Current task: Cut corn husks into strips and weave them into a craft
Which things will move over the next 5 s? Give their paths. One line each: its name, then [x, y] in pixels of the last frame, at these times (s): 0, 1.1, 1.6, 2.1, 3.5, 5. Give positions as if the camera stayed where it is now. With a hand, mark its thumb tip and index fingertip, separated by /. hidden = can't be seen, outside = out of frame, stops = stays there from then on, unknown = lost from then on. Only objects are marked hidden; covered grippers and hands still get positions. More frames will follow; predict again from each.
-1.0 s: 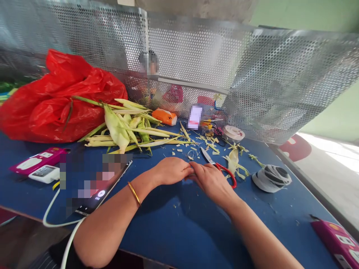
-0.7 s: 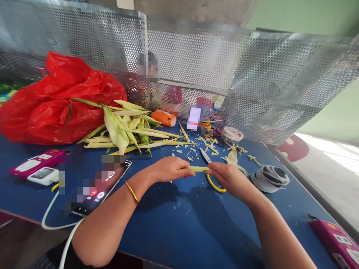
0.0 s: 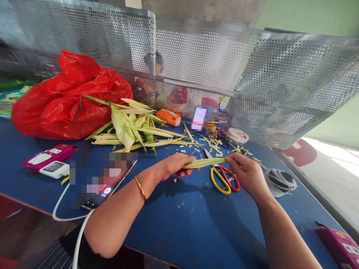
bunch of green corn husk strips: [203, 162] [202, 158] [201, 168] [189, 177] [187, 180] [183, 182]
clump of pale husk scraps: [238, 150] [238, 150] [238, 150] [238, 150] [238, 150] [235, 139]
left hand: [200, 157]/[198, 173] [193, 153]/[187, 158] [209, 169]/[211, 173] [208, 166]/[209, 177] [191, 154]/[194, 154] [194, 158]/[196, 160]
right hand: [226, 158]/[225, 164] [221, 159]/[222, 168] [210, 165]/[208, 172] [211, 165]/[210, 174] [191, 177]/[188, 187] [239, 142]/[238, 146]

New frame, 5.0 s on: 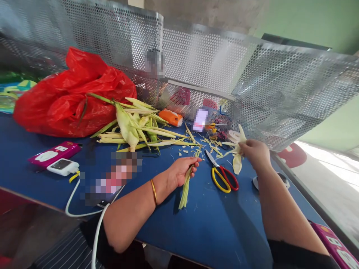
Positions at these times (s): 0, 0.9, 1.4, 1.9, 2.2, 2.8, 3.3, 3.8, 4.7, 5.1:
bunch of green corn husk strips: [187, 181] [187, 180] [186, 180] [187, 180] [187, 181] [187, 181] [187, 182] [189, 184] [191, 189] [190, 186]
black and white spool of thread: [273, 182] [269, 183] [267, 184] [279, 183] [281, 183] [282, 185] [277, 198] [273, 186] [259, 173] [259, 173]
clump of pale husk scraps: [237, 142] [232, 149] stops
left hand: [199, 158]/[200, 161] [197, 158]/[200, 160] [197, 159]/[201, 161] [198, 159]/[202, 161] [198, 159]/[202, 161] [198, 159]/[202, 161] [198, 160]/[202, 161] [202, 165]/[205, 168] [203, 170]/[206, 172] [201, 167]/[203, 169]

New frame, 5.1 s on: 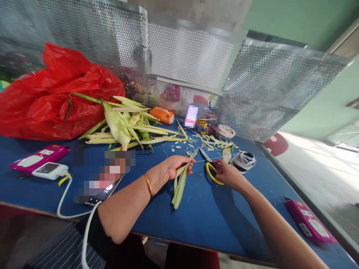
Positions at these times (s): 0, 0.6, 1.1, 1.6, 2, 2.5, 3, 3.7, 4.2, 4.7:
bunch of green corn husk strips: [182, 179] [182, 177] [182, 178] [180, 175] [180, 176] [178, 176] [181, 179] [180, 173] [177, 174] [173, 179]
scissors with red and yellow handles: [211, 164] [218, 171] [229, 181] [219, 184] stops
black and white spool of thread: [244, 161] [244, 161] [244, 161] [241, 162] [250, 168] [256, 169] stops
left hand: [192, 161]/[194, 162] [191, 158]/[194, 160] [191, 157]/[193, 159] [190, 156]/[192, 157] [191, 155]/[193, 157] [195, 157]/[195, 159] [201, 158]/[199, 164] [190, 153]/[193, 155] [192, 153]/[195, 156] [194, 161]/[195, 166]

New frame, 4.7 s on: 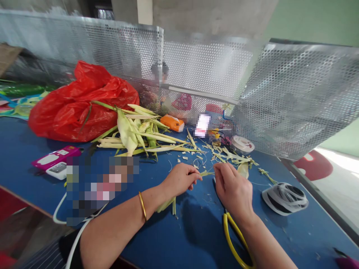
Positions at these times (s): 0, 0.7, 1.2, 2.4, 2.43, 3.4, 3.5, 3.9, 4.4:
bunch of green corn husk strips: [175, 196] [188, 188] [186, 186] [202, 182] [205, 183] [179, 185] [179, 186] [191, 189] [177, 187]
left hand: [200, 177]/[202, 182] [208, 181]/[209, 188] [205, 171]/[207, 177] [202, 180]/[201, 184] [203, 183]/[203, 188] [198, 164]/[200, 167] [197, 166]/[200, 171] [204, 182]/[206, 186] [197, 161]/[197, 165]
right hand: [216, 169]/[213, 171] [211, 168]/[212, 175] [207, 172]/[207, 179] [206, 175]/[205, 182] [207, 174]/[207, 181] [204, 172]/[201, 177] [204, 174]/[200, 179] [213, 168]/[211, 174] [199, 175]/[200, 183]

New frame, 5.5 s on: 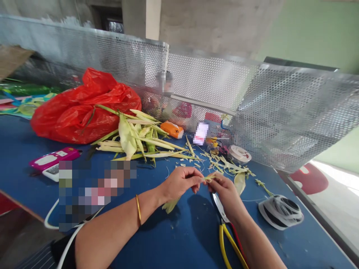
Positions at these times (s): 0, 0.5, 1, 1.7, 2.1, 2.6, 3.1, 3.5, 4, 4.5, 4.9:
bunch of green corn husk strips: [181, 194] [176, 201] [175, 206] [176, 210] [187, 190] [193, 207] [188, 205] [188, 206] [187, 208] [197, 223] [186, 223]
left hand: [205, 179]/[203, 183] [196, 174]/[199, 179] [196, 176]/[198, 181] [197, 177]/[199, 180] [199, 168]/[201, 172] [197, 186]/[199, 187] [200, 185]/[203, 192] [201, 184]/[193, 187] [203, 186]/[191, 188] [204, 196]/[188, 192] [205, 196]/[191, 199]
right hand: [206, 177]/[206, 185] [200, 182]/[197, 189] [205, 178]/[202, 185] [205, 180]/[201, 183] [213, 176]/[209, 180] [213, 180]/[210, 185] [211, 179]/[208, 184] [208, 180]/[206, 186] [202, 181]/[201, 187] [201, 186]/[203, 192] [198, 182]/[199, 188]

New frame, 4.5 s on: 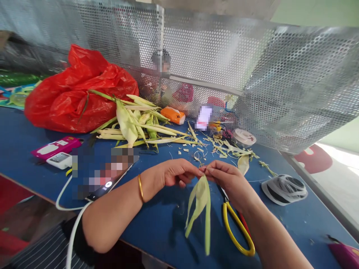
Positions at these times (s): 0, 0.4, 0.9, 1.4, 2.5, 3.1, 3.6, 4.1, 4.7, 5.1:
bunch of green corn husk strips: [201, 202] [190, 202] [188, 204] [187, 200] [189, 206] [190, 207] [187, 207] [186, 204] [182, 201] [184, 199]
left hand: [208, 177]/[191, 175] [208, 177]/[195, 181] [197, 179]/[194, 181] [196, 168]/[190, 175] [203, 175]/[201, 174] [207, 174]/[200, 174] [205, 172]/[199, 171] [198, 173]/[198, 171] [193, 168]/[198, 168] [196, 167]/[197, 168]
right hand: [204, 168]/[206, 173] [201, 165]/[202, 171] [199, 169]/[200, 175] [198, 175]/[200, 181] [202, 170]/[204, 175] [201, 175]/[199, 175] [202, 173]/[202, 176] [199, 172]/[196, 166] [200, 172]/[194, 167] [199, 169]/[195, 167]

